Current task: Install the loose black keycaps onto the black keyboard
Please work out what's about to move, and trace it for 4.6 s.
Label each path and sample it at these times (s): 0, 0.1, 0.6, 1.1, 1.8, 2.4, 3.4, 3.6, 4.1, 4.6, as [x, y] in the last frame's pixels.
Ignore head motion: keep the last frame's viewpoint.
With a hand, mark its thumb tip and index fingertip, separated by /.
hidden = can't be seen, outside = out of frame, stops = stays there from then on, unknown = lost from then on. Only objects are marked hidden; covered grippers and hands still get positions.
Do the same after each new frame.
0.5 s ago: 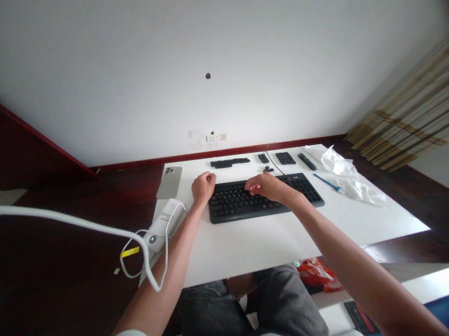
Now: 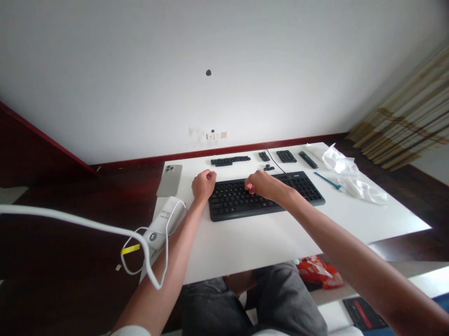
right hand: [257, 188]/[247, 192] [256, 188]/[247, 193] [251, 193]/[247, 192] [252, 192]/[248, 187] [253, 198]/[249, 192] [250, 200]/[249, 192] [234, 165]/[226, 162] [233, 166]/[225, 164] [236, 166]/[229, 164] [236, 166]/[232, 166]

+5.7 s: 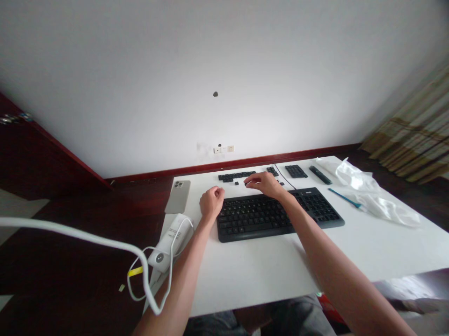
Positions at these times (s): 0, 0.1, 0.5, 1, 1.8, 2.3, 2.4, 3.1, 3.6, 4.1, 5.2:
black keycap: [246, 184] [246, 185] [251, 194] [251, 204] [250, 208] [252, 208] [253, 209] hidden hidden hidden hidden
black keycap: [236, 183] [236, 183] [236, 183] [236, 183] [236, 183] [236, 183] [236, 183] [236, 183] [241, 184] [242, 187] [246, 208]
right hand: [247, 186]/[244, 184] [247, 187]/[245, 183] [254, 196]/[250, 190] [257, 209]/[250, 205] [257, 208]/[250, 212] [258, 207]/[251, 208] [258, 207]/[250, 208] [239, 187]/[233, 182] [241, 187]/[241, 183] [245, 189]/[242, 185] [252, 208]/[245, 211]

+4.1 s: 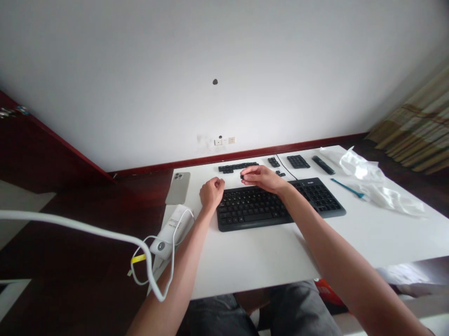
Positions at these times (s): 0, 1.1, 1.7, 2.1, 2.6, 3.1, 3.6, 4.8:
black keycap: [242, 177] [246, 199] [247, 200] [249, 201] hidden hidden hidden hidden
right hand: [245, 179]/[242, 175] [253, 198]/[245, 202] [250, 201]/[246, 202] [250, 202]/[248, 197] [251, 201]/[250, 198] [235, 170]/[227, 167] [232, 175]/[224, 172] [230, 178]/[226, 178]

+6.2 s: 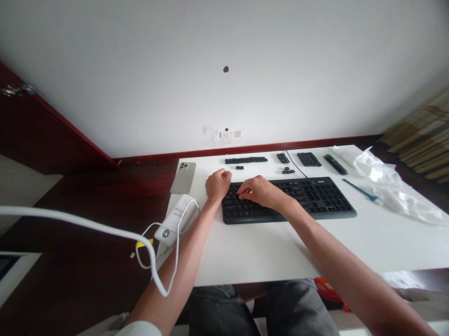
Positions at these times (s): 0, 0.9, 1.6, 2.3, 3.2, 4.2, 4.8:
black keycap: [241, 168] [241, 168] [241, 168] [241, 168] [241, 168] [252, 185] [245, 195]
right hand: [241, 197]/[237, 196] [241, 195]/[238, 191] [241, 197]/[238, 198] [241, 199]/[242, 204] [244, 169]/[238, 162] [253, 189]/[251, 182] [249, 196]/[244, 197]

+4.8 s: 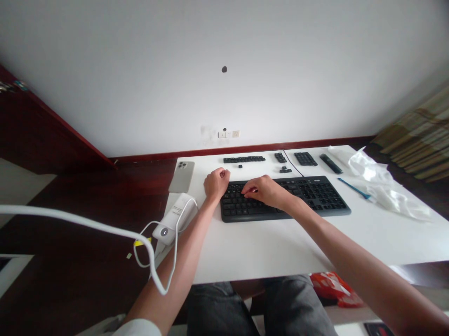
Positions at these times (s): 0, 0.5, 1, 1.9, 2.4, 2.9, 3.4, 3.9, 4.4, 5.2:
black keycap: [240, 166] [240, 166] [240, 166] [241, 165] [253, 174] [250, 191] [249, 195] hidden hidden hidden
left hand: [226, 171]/[226, 180] [226, 171]/[226, 180] [226, 172]/[225, 181] [226, 171]/[226, 179] [226, 171]/[225, 180] [226, 171]/[226, 180] [226, 172]/[226, 180] [226, 172]/[225, 181] [242, 194]/[243, 196] [256, 216]/[252, 201]
right hand: [247, 195]/[242, 196] [246, 196]/[242, 201] [249, 201]/[241, 200] [244, 168]/[238, 167] [255, 176]/[249, 173] [252, 194]/[248, 192] [252, 194]/[247, 198] [253, 199]/[251, 202] [260, 193]/[251, 194] [262, 189]/[253, 190]

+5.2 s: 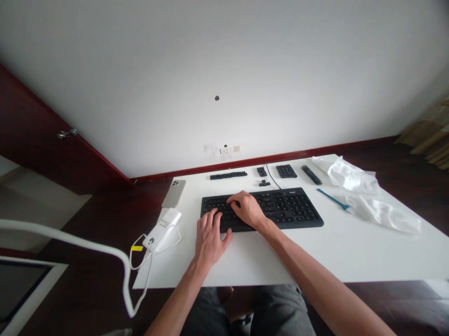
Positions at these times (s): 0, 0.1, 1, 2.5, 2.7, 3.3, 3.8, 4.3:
black keycap: hidden hidden hidden [210, 177] [211, 178] [213, 185] [212, 186] [208, 195]
left hand: [228, 228]/[224, 214] [229, 228]/[223, 215] [213, 213]/[212, 206] [198, 178]/[202, 185] stops
right hand: [234, 203]/[227, 204] [234, 203]/[227, 203] [231, 215]/[230, 214] [219, 180]/[213, 175] [219, 182]/[213, 177] [217, 183]/[212, 181] [216, 187]/[209, 187] [210, 198]/[209, 195]

